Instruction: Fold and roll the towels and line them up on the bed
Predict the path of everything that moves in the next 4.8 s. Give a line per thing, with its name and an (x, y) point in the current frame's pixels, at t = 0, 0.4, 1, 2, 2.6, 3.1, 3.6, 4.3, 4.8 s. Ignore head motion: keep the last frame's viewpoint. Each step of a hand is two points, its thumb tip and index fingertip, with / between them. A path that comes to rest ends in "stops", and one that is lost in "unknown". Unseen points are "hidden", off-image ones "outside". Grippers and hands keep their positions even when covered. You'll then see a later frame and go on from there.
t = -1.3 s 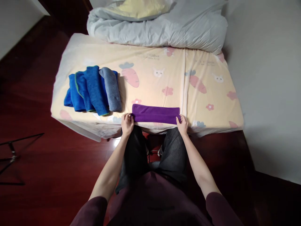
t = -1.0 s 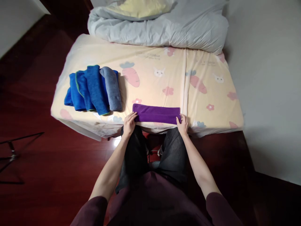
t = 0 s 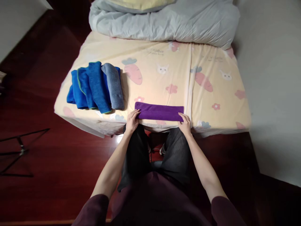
purple towel: (159, 112) (159, 112) (159, 114) (158, 117) (159, 116) (158, 116) (159, 114) (153, 92) (132, 72)
left hand: (137, 120)/(141, 112) (136, 121)/(141, 112) (135, 115)/(135, 111) (133, 112)/(135, 111) (134, 110)/(134, 109) (144, 125)/(142, 123) (141, 107)/(139, 111) (137, 87)/(130, 78) (135, 98)/(124, 91)
right hand: (180, 121)/(178, 114) (182, 122)/(178, 114) (181, 118)/(182, 115) (183, 116)/(182, 114) (182, 115)/(181, 115) (183, 116)/(182, 113) (183, 117)/(182, 113) (134, 91)/(140, 86) unknown

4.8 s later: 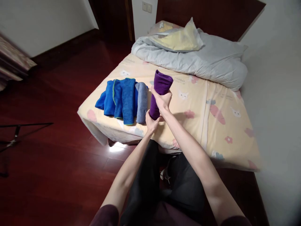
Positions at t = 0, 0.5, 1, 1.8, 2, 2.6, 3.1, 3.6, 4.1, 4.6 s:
purple towel: (159, 93) (156, 88) (154, 88) (153, 95) stops
left hand: (160, 117)/(151, 109) (157, 111)/(149, 104) (156, 111)/(149, 104) (158, 118)/(143, 110) (160, 142)/(155, 134) (189, 166)/(190, 165) (240, 134)/(238, 132) (244, 126)/(244, 123) (237, 126)/(244, 123) (237, 125)/(244, 123)

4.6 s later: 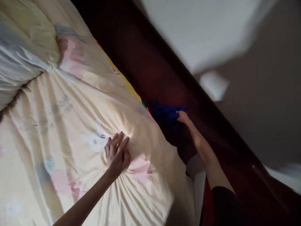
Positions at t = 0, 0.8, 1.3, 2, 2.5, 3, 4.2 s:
blue towel: (173, 114) hidden (155, 152) (134, 193) (125, 194) hidden outside
blue towel: (163, 114) hidden (80, 225) (88, 207) outside stops
left hand: (126, 150)/(128, 137) (140, 156)/(138, 140) outside outside outside outside unknown

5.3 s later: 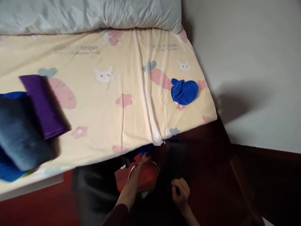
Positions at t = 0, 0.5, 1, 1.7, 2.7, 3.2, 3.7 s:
blue towel: hidden hidden (150, 159) outside outside outside hidden

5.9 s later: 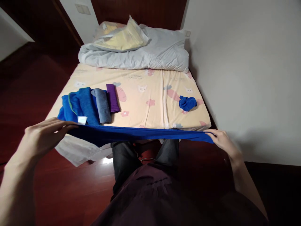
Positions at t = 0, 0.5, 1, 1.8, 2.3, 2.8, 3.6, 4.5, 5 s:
blue towel: (141, 134) (147, 136) (149, 101) (153, 112) stops
blue towel: (188, 103) (188, 103) (188, 103) (188, 103) (188, 99) (189, 95) hidden (180, 87) (180, 87)
left hand: (73, 125)/(77, 127) (77, 126)/(78, 125) (99, 84)/(98, 84) (121, 122)/(123, 120) (131, 124)/(131, 117) (134, 127)/(133, 119) (133, 127)/(133, 119) (122, 109)/(122, 106) (122, 103)/(119, 102)
right hand: (207, 133)/(202, 132) (209, 130)/(213, 130) (199, 92)/(200, 93) (186, 122)/(184, 121) (184, 106)/(193, 102) (192, 93)/(196, 90) unknown

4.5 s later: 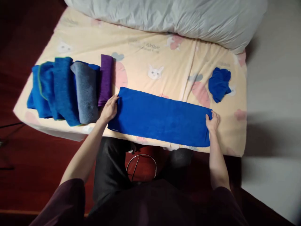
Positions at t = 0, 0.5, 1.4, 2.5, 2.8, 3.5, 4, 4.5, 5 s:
left hand: (117, 103)/(119, 97) (120, 91)/(118, 88) (152, 102)/(151, 94) (159, 115)/(160, 106) (133, 110)/(131, 99) (151, 121)/(151, 110) (125, 117)/(120, 107) (119, 148)/(114, 136) (116, 148)/(113, 138)
right hand: (207, 115)/(211, 110) (209, 109)/(211, 108) (155, 105)/(156, 97) (165, 115)/(167, 107) (199, 126)/(203, 119) (173, 124)/(177, 115) (204, 134)/(209, 127) (194, 151)/(198, 145) (162, 146)/(162, 145)

